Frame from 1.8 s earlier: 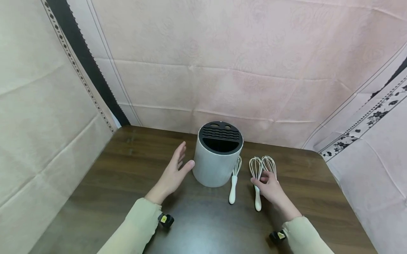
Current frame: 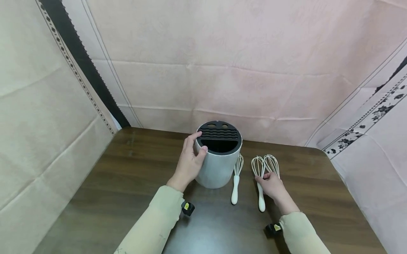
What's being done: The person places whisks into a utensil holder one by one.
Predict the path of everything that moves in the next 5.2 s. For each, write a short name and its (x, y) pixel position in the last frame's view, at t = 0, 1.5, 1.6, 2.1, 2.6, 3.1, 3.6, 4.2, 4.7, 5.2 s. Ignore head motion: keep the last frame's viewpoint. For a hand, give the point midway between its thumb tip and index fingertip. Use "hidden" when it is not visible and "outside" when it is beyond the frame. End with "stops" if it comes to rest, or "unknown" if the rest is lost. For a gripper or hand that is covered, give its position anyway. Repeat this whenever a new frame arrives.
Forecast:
white balloon whisk: (259, 181) (268, 158) (270, 155) (282, 136) (264, 131) (240, 137) (226, 140) (224, 144) (218, 149) (218, 149)
right hand: (258, 179) (268, 156) (270, 152) (284, 133) (267, 129) (243, 136) (230, 138) (231, 140) (239, 144) (259, 153)

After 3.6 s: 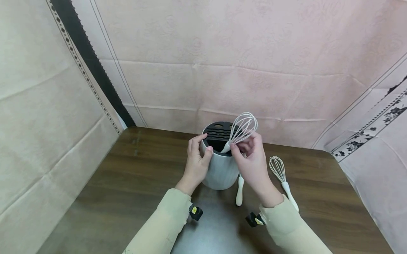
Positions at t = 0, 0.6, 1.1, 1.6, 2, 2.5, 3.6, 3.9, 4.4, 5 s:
white balloon whisk: (232, 140) (230, 145) (223, 150) stops
white balloon whisk: (284, 181) (284, 181) (284, 181) (284, 181) (284, 181) (284, 181) (277, 179) (276, 179) (280, 178) (268, 172)
right hand: (237, 138) (237, 141) (246, 145) (266, 154) (278, 159) (289, 166) (279, 170) (278, 171) (282, 166) (278, 153)

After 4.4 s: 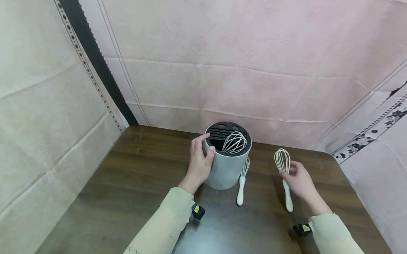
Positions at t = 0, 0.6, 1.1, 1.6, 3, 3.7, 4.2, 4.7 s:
white balloon whisk: (285, 177) (281, 165) (294, 151) (306, 143) (281, 132) (262, 130) (238, 132) (219, 141)
right hand: (283, 166) (280, 154) (303, 143) (324, 137) (298, 126) (277, 122) (246, 124) (226, 128)

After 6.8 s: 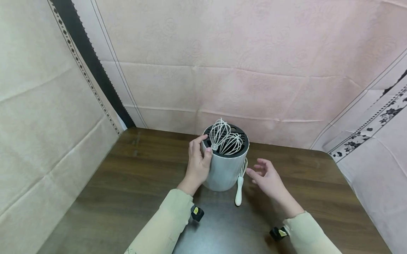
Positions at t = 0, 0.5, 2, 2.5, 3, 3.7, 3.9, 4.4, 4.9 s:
slim white whisk: (240, 177) (240, 177) (245, 180) (255, 172) (282, 140) (283, 136) (285, 136) (277, 137) (266, 136)
right hand: (251, 164) (246, 174) (244, 178) (253, 171) (276, 142) (278, 137) (280, 135) (273, 135) (262, 134)

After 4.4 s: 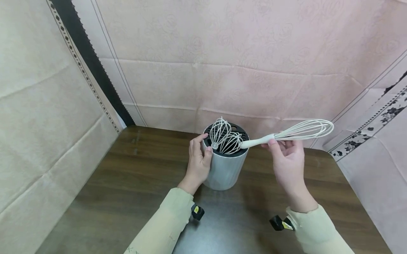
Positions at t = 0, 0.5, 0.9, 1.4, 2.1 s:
slim white whisk: (279, 136) (267, 135) (257, 139) (250, 142) (236, 151)
right hand: (274, 134) (262, 133) (253, 138) (247, 142) (254, 144)

